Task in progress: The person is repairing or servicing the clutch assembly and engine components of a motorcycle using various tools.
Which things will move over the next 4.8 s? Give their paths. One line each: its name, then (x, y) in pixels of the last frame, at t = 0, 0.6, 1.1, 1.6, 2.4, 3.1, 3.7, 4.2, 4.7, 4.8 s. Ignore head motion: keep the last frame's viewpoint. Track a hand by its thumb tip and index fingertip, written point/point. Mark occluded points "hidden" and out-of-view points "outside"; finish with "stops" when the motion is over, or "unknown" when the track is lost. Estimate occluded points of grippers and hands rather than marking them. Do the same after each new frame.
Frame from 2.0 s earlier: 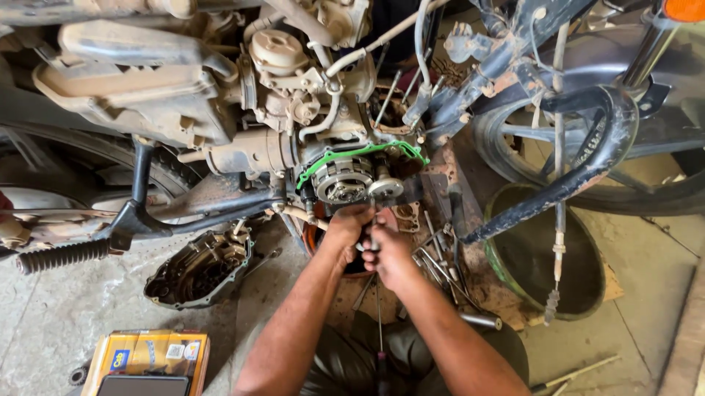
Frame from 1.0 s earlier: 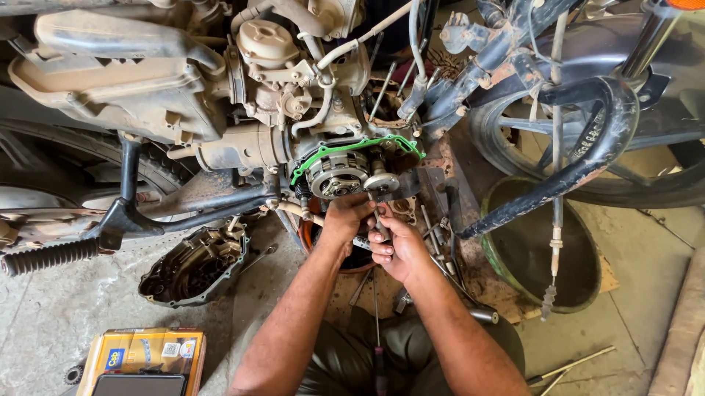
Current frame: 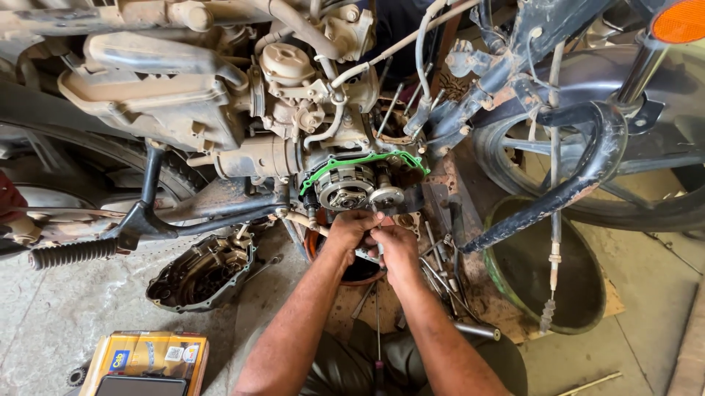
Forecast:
steel screwdriver bit: (380, 244) (381, 241) (384, 239) (387, 239) (380, 243) (384, 341) (412, 251) (407, 235) stops
left hand: (381, 214)/(379, 219) (379, 211)/(382, 218) (380, 209)/(382, 214) (376, 204)/(383, 214) (370, 221)/(378, 227) (216, 258)/(211, 260) (390, 230)/(393, 229) (397, 212)/(403, 217) stops
right hand: (375, 230)/(372, 233) (378, 226)/(371, 232) (381, 224)/(376, 229) (380, 222)/(375, 228) (377, 243)/(379, 247) (383, 341)/(378, 344) (413, 250)/(404, 241) (405, 228)/(397, 223) (411, 228)/(403, 224) (411, 228)/(404, 224)

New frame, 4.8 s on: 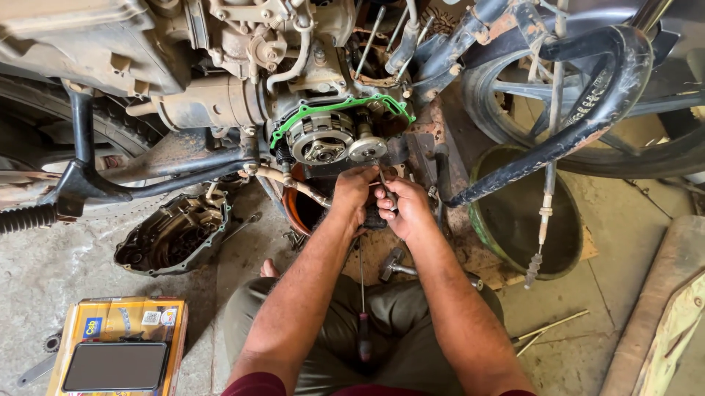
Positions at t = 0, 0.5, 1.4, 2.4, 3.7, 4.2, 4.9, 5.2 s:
steel screwdriver bit: (388, 190) (381, 181) (376, 181) (372, 177) (373, 177) (372, 181) (371, 175) (372, 172)
small sledge hammer with metal handle: (408, 270) (408, 270) (422, 272) (421, 265) (395, 239) (393, 234) (411, 236) (412, 239)
right hand: (390, 183)/(383, 179) (386, 181)/(382, 181) (378, 253)/(379, 249) (431, 269)/(440, 260) (408, 234)/(414, 231) (407, 233)/(409, 229) (418, 240)/(425, 236) (426, 249)/(433, 244)

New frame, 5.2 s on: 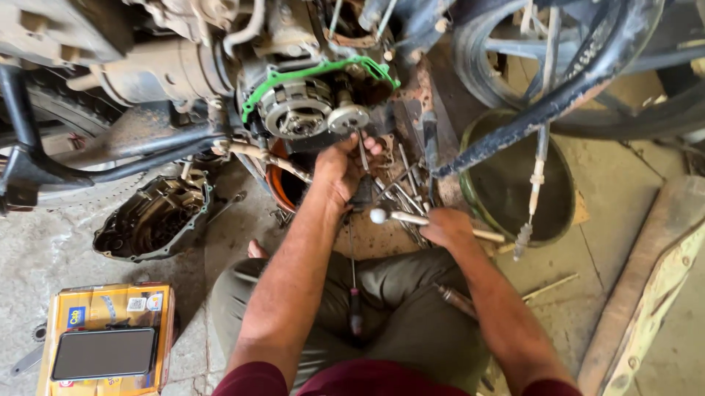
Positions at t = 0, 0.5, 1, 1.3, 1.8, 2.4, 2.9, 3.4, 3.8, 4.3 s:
cylindrical metal impact driver: (458, 301) (458, 301) (458, 301) (462, 296) (476, 298) (429, 285) (388, 307) (391, 262) (386, 233) (388, 213)
small sledge hammer with metal handle: (408, 218) (415, 238) (413, 237) (413, 237) (413, 237) (413, 237) (413, 237) hidden hidden hidden
short metal bit-holder socket: hidden hidden hidden hidden hidden (365, 244) (356, 271) (373, 207) (372, 178) (374, 172)
left hand: (352, 136)/(364, 137) (354, 135)/(365, 137) (343, 140)/(362, 142) (328, 219)/(334, 227) (374, 221)/(369, 208) (360, 233)/(369, 232) (339, 256)/(339, 251) (370, 205)/(384, 199) (375, 181)/(385, 175) (374, 183)/(386, 174)
right hand: (422, 227)/(429, 222) (432, 235)/(433, 235) (459, 268)/(463, 253) (460, 313)/(471, 291) (468, 314)/(481, 296) (437, 301)/(429, 293) (399, 303)/(381, 290) (398, 253)/(383, 251) (392, 219)/(382, 219) (383, 214)/(390, 193)

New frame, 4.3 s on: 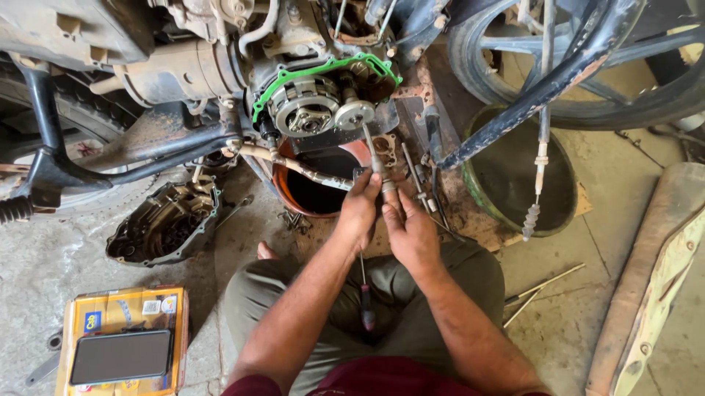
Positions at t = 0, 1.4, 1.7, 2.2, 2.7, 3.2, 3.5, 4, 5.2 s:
small sledge hammer with metal handle: hidden hidden (417, 235) (499, 338) (456, 264) (448, 315) (422, 276) (423, 288) (421, 271)
left hand: (377, 175)/(389, 167) (404, 178)/(399, 188) (400, 174)/(397, 187) (400, 176)/(397, 183) (396, 178)/(389, 188) (397, 186)/(388, 193) (396, 184)/(388, 188) (393, 180)/(388, 183) (390, 180)/(388, 184)
right hand: (387, 205)/(393, 186) (415, 225)/(416, 220) (422, 237)/(426, 231) (456, 293)/(472, 296) (451, 260)/(451, 261) (436, 283)/(440, 282) (428, 262)/(427, 260) (429, 273)/(432, 268) (401, 245)/(407, 237)

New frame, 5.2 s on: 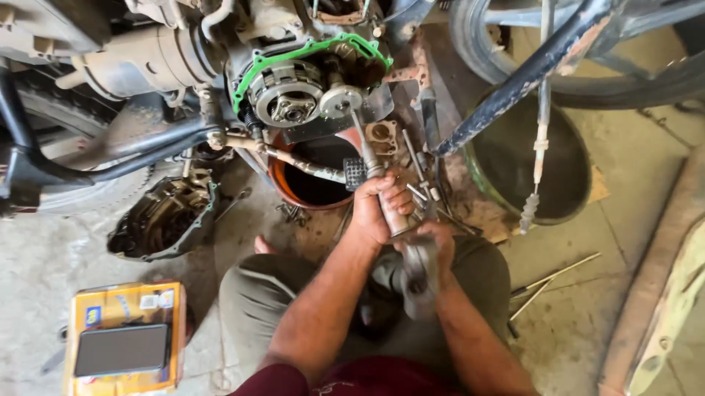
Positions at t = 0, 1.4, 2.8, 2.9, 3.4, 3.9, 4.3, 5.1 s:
small sledge hammer with metal handle: (420, 275) (457, 336) (441, 326) (471, 342) (452, 323) (469, 297) (570, 315) (542, 341)
left hand: (386, 177)/(384, 181) (379, 221)/(390, 213) (382, 221)/(390, 212) (380, 225)/(393, 213) (389, 219)/(393, 207) (421, 226)/(398, 216) (420, 224)/(396, 217) (399, 199)/(393, 180)
right hand: (400, 244)/(407, 236) (426, 292)/(432, 297) (438, 282)/(454, 285) (440, 293)/(457, 302) (437, 285)/(449, 287) (495, 304)/(506, 295) (557, 341)/(570, 355) (433, 233)/(404, 221)

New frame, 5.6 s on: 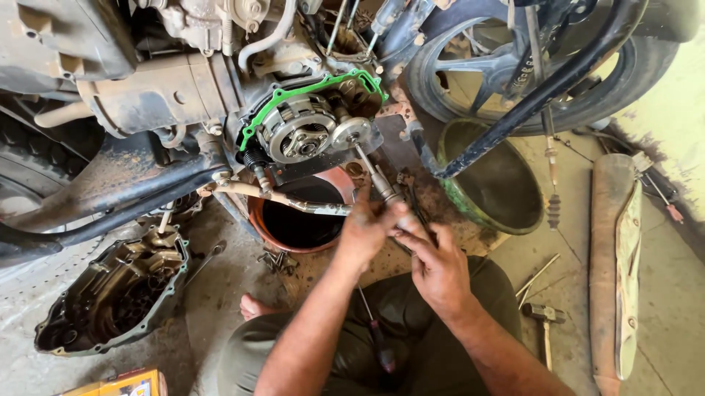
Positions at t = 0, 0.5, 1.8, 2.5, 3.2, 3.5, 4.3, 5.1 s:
steel screwdriver bit: (365, 160) (366, 158) (365, 160) (366, 161) (369, 160) (370, 159) (368, 164) (391, 270)
cylindrical metal impact driver: (405, 220) (408, 229) (413, 229) (408, 233) (412, 229) (416, 229) (397, 229) (415, 331)
short metal bit-holder socket: (381, 185) (381, 186) (382, 186) (380, 188) (385, 185) (386, 186) (382, 194) (403, 298)
left hand: (395, 208)/(366, 174) (400, 205)/(389, 185) (404, 216)/(400, 208) (402, 218)/(396, 198) (406, 214)/(404, 188) (407, 220)/(403, 199) (355, 151)/(367, 151) (183, 270)/(180, 275)
right hand: (407, 248)/(414, 215) (414, 255)/(406, 236) (439, 245)/(419, 236) (411, 261)/(408, 242) (435, 244)/(406, 246) (442, 243)/(424, 242) (405, 254)/(406, 227) (406, 333)/(395, 314)

